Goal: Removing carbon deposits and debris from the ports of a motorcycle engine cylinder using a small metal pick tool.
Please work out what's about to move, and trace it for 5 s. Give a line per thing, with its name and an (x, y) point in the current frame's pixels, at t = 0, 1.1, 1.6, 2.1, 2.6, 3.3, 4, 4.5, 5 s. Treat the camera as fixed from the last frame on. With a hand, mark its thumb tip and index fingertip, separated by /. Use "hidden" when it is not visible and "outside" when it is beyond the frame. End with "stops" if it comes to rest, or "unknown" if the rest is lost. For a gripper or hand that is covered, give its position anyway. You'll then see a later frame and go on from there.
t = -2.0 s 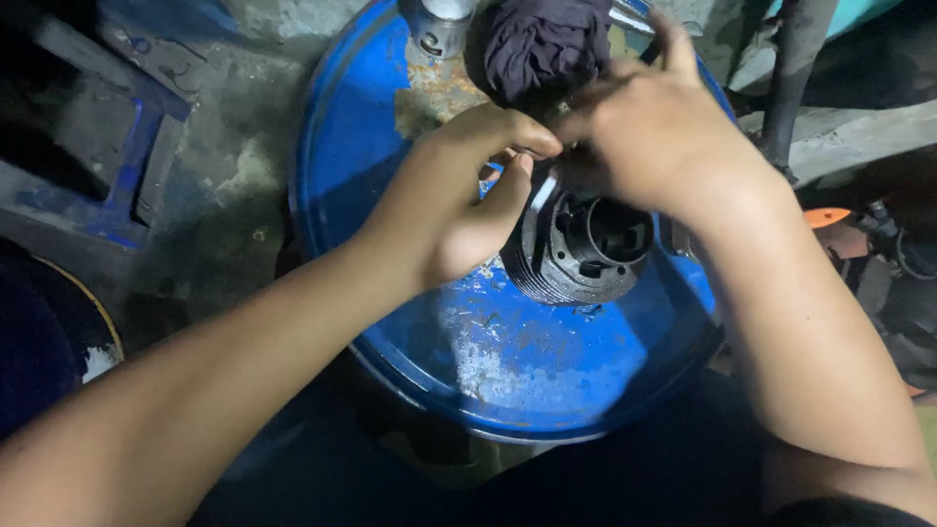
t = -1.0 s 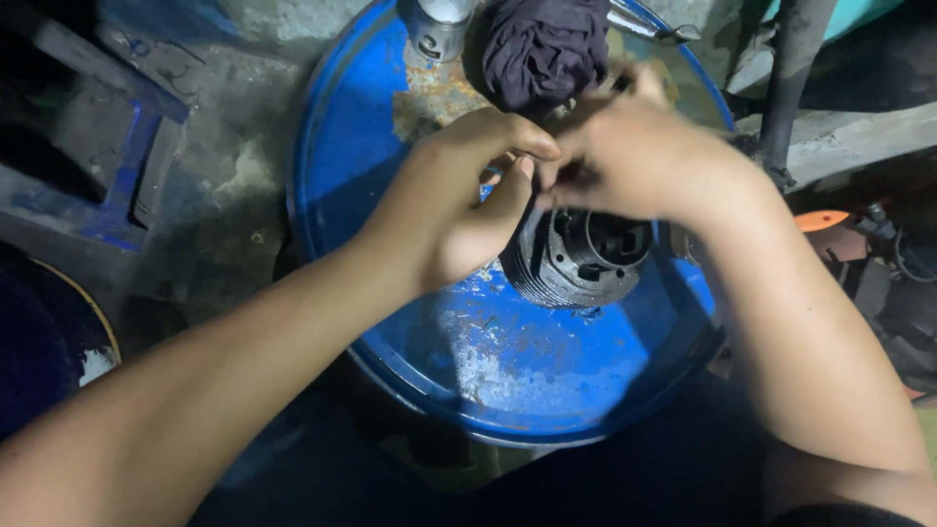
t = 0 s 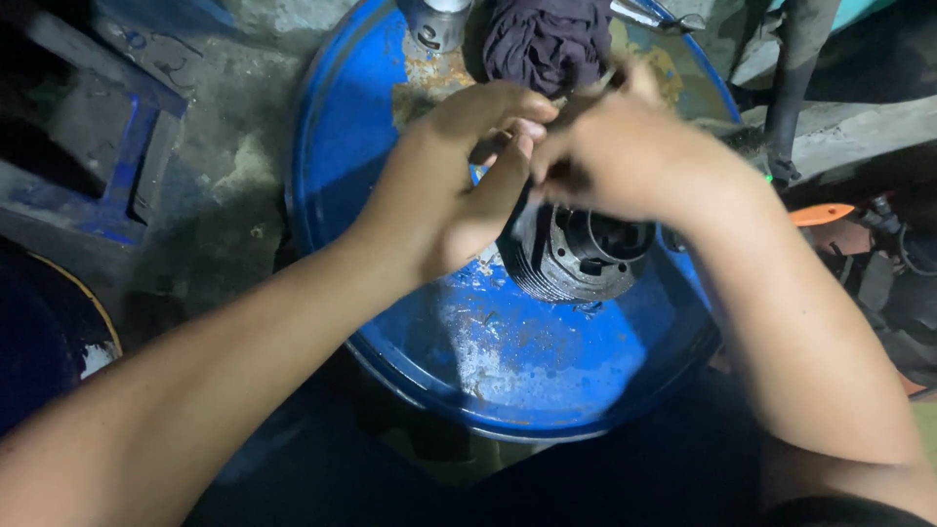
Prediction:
finned metal engine cylinder: (577, 242) (577, 242) (577, 242) (577, 242) (577, 242) (577, 242) (606, 238) stops
thin dark cleaning tool: (529, 220) (538, 197) (547, 190) (545, 173) (549, 179) (605, 135) (620, 168) (643, 217) (647, 226)
left hand: (514, 139)/(550, 113) (515, 139)/(542, 119) (529, 134)/(543, 121) (527, 144)/(555, 128) (529, 148)/(550, 130) (603, 163)/(626, 147) (639, 198)/(655, 180) (639, 222)/(658, 201) (631, 226)/(652, 198)
right hand: (546, 201)/(535, 194) (581, 161)/(593, 146) (596, 164)/(598, 154) (595, 131)/(607, 115) (612, 156)/(621, 154) (630, 133)/(646, 138) (639, 174)/(669, 188) (660, 226)/(696, 247) (662, 238)/(687, 253)

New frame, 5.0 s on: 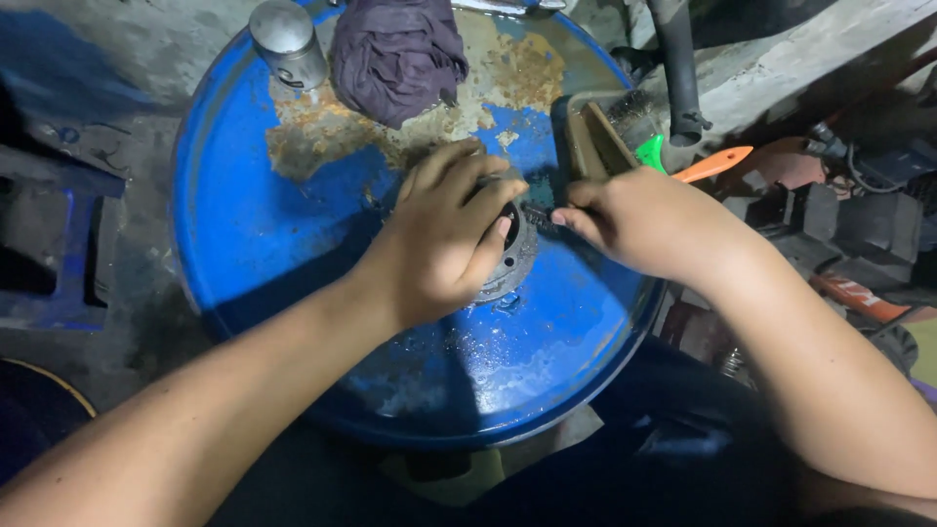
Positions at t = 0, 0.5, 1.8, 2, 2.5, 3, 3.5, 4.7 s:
finned metal engine cylinder: (495, 239) (495, 237) (489, 242) (493, 237) (492, 235) (488, 238) (471, 225) (470, 235)
thin dark cleaning tool: (540, 215) (535, 261) (523, 278) (484, 289) (468, 286) (452, 283) (437, 280) (540, 284)
left hand: (499, 222)/(515, 191) (500, 223)/(517, 186) (509, 229)/(527, 188) (506, 226)/(525, 190) (504, 222)/(526, 189) (500, 216)/(523, 193) (441, 161)/(441, 110) (455, 210)/(473, 177)
right hand: (555, 223)/(588, 233) (555, 264)/(593, 266) (546, 284)/(585, 274) (496, 300)/(524, 276) (475, 303)/(510, 295) (477, 302)/(494, 283) (509, 294)/(493, 294) (560, 308)/(569, 299)

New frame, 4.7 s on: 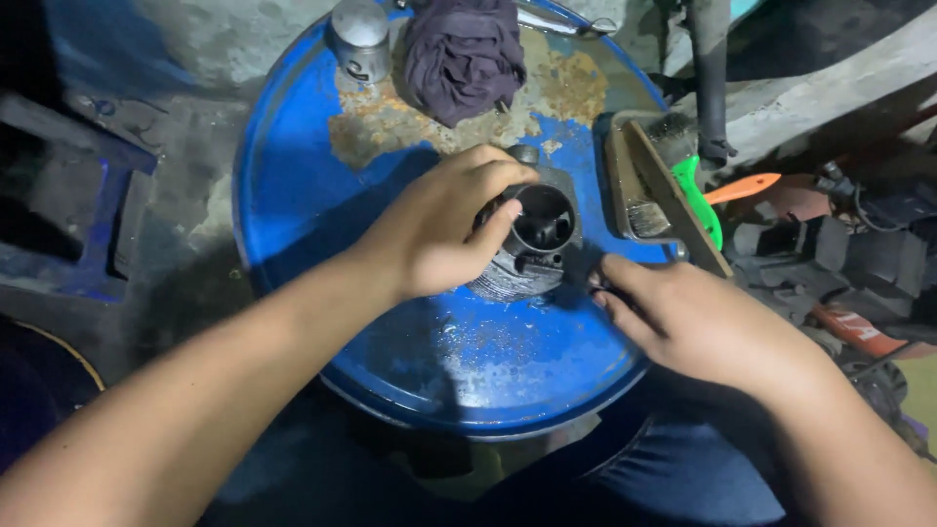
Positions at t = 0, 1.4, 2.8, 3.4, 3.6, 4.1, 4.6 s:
thin dark cleaning tool: (583, 283) (549, 277) (561, 286) (537, 282) (564, 282) (567, 273) (576, 263)
left hand: (517, 204)/(532, 176) (542, 253)/(559, 194) (535, 255)/(522, 239) stops
right hand: (601, 306)/(609, 299) (559, 293)/(563, 297) (591, 299)/(590, 297) (564, 297)/(579, 299) (594, 296)/(592, 284) (600, 282)/(610, 269) (608, 263)/(607, 245)

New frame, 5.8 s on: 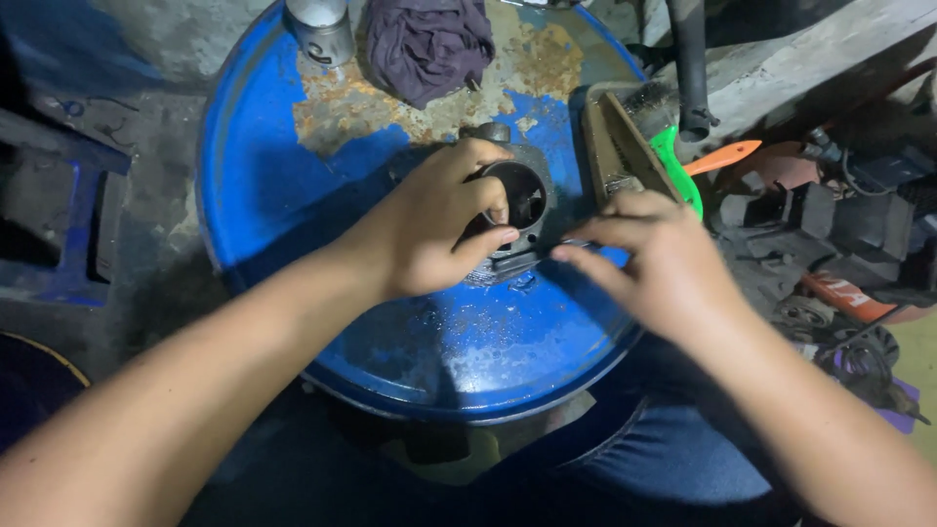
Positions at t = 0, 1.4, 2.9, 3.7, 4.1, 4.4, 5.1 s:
thin dark cleaning tool: (530, 258) (552, 239) (561, 220) (570, 206) (564, 215) (569, 208) (555, 232)
right hand: (556, 263)/(570, 243) (578, 247)/(577, 224) (588, 230)/(596, 207) (597, 218)/(610, 198) (589, 225)/(604, 207) (594, 226)/(606, 206) (587, 246)/(592, 224)

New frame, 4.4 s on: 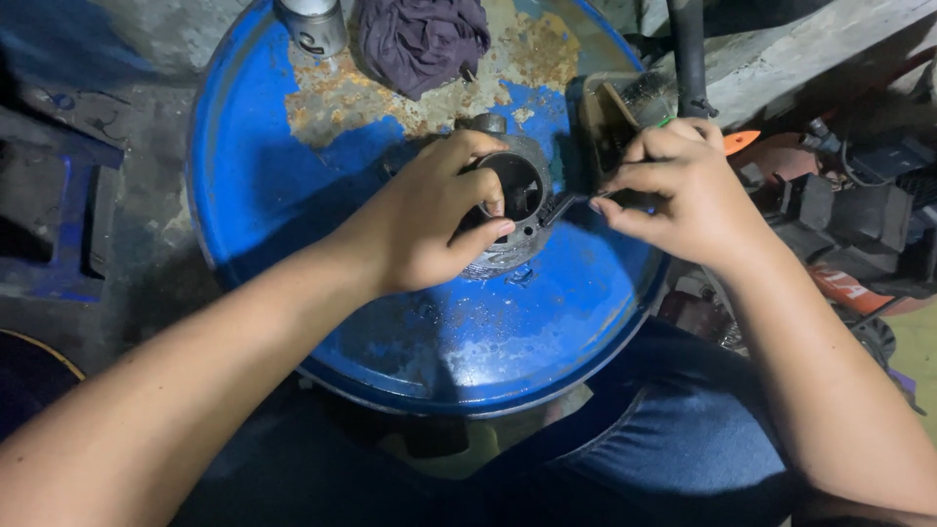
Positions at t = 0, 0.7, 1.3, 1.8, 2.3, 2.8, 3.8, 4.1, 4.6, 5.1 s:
thin dark cleaning tool: (567, 201) (553, 225) (560, 231) (568, 214) (565, 209) (568, 199) (562, 158) (572, 167) (574, 199) (541, 239)
left hand: (503, 228)/(488, 211) (502, 228)/(489, 211) (503, 229)/(489, 208) (503, 228)/(488, 209) (503, 229)/(488, 211) (503, 227)/(488, 211) (500, 229)/(489, 215) (507, 208)/(513, 159) (462, 152)/(478, 119) (478, 176)/(486, 142)
right hand: (592, 218)/(604, 198) (585, 239)/(590, 217) (587, 244)/(595, 224) (595, 228)/(601, 212) (593, 220)/(602, 207) (595, 209)/(607, 194) (585, 171)/(592, 158) (603, 171)/(612, 172) (608, 203)/(599, 204) (572, 250)/(567, 238)

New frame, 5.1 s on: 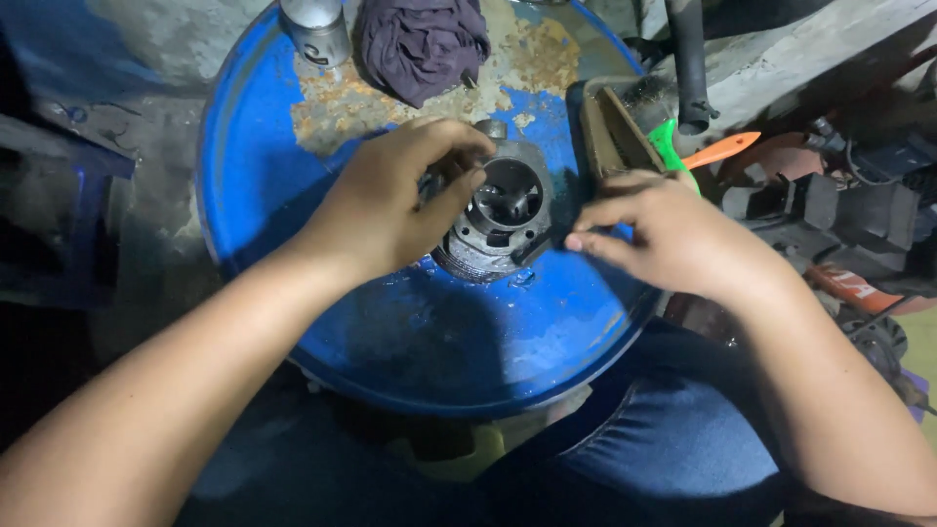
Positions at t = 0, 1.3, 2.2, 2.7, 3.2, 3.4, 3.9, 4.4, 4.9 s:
finned metal engine cylinder: (498, 206) (501, 207) (498, 206) (496, 207) (483, 196) (473, 193) (465, 200) (466, 201) (476, 207)
thin dark cleaning tool: (545, 242) (525, 247) (516, 255) (526, 253) (542, 227) (506, 252) (508, 244) (516, 237) (560, 212)
left hand: (481, 181)/(489, 148) (495, 213)/(505, 196) (504, 215)/(504, 195) (468, 223)/(491, 223) (464, 223)/(492, 216) (481, 214)/(482, 226) (469, 226)/(467, 206) (467, 216)/(477, 207) (481, 217)/(479, 235)
right hand: (575, 252)/(570, 240) (548, 260)/(552, 246) (534, 266)/(544, 251) (546, 260)/(557, 245) (569, 234)/(580, 228) (532, 260)/(535, 251) (531, 254)/(537, 245) (536, 251)/(542, 239) (588, 219)/(593, 210)

